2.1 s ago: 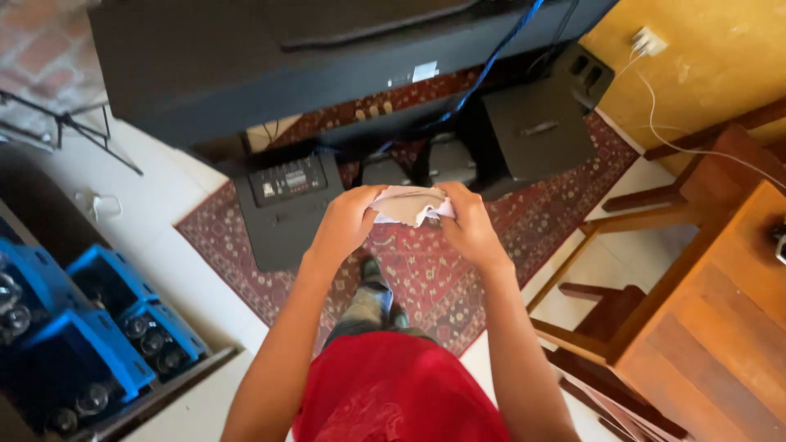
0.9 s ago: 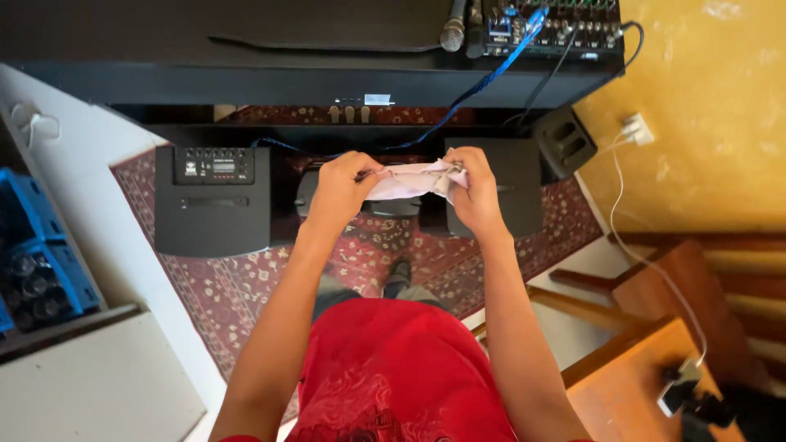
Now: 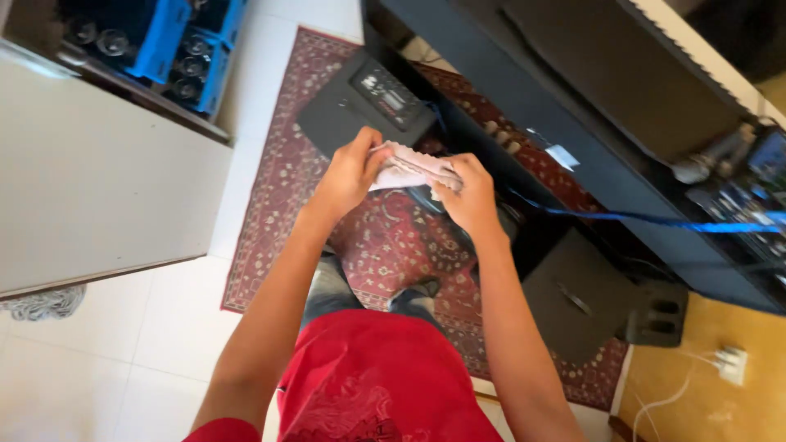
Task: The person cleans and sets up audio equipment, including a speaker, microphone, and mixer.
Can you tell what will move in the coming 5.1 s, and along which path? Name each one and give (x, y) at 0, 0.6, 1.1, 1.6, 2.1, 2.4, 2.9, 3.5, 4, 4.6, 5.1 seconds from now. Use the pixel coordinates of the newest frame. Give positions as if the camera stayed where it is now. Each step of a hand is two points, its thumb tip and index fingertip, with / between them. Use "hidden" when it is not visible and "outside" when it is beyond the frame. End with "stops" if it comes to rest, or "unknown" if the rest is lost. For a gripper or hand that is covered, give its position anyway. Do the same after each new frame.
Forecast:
pale pink cleaning cloth: (410, 168) (314, 122) (344, 124) (354, 138) (334, 108) (351, 138) (350, 142) (369, 168) (355, 139) (386, 154) (372, 154)
left hand: (388, 151)/(378, 146) (296, 91)/(291, 94) (326, 136)/(327, 119) (346, 146)/(350, 127) (319, 106)/(326, 87) (347, 144)/(349, 120) (308, 131)/(315, 117) (320, 119)/(316, 97) (321, 119)/(318, 98) (325, 108)/(324, 96) (320, 105)/(322, 91)
right hand: (437, 186)/(441, 164) (329, 144)/(345, 138) (366, 151)/(378, 135) (358, 144)/(377, 133) (324, 114)/(341, 102) (348, 147)/(364, 134) (328, 132)/(345, 120) (355, 162)/(375, 153) (331, 136)/(344, 120) (370, 139)/(387, 132) (351, 143)/(369, 133)

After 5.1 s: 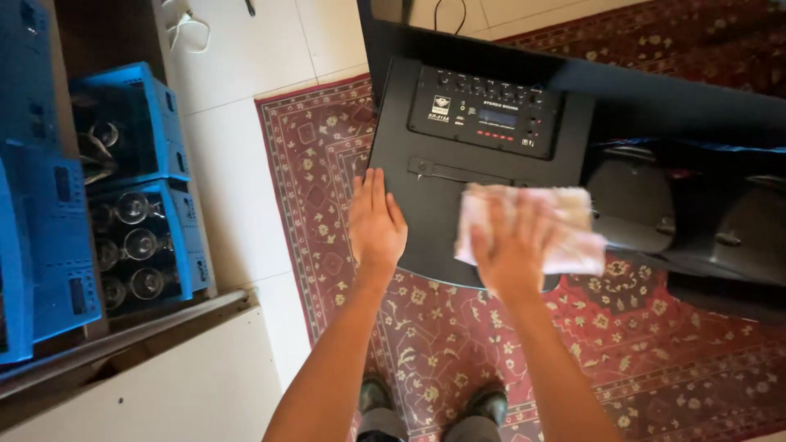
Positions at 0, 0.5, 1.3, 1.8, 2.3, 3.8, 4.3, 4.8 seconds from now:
pale pink cleaning cloth: (529, 230) (514, 232) (552, 228) (564, 150) (576, 120) (417, 132) (396, 170) (506, 235)
left hand: (387, 197)/(377, 171) (377, 199)/(375, 180) (492, 233)/(500, 208) (515, 160)/(520, 141) (520, 164)/(526, 147) (383, 134)/(376, 107) (382, 179)/(384, 170) (416, 240)/(422, 228)
right hand: (475, 230)/(495, 194) (465, 251)/(469, 212) (524, 222)/(536, 197) (563, 153)/(567, 128) (573, 130)/(580, 100) (368, 135)/(375, 102) (350, 214)/(357, 164) (452, 253)/(471, 210)

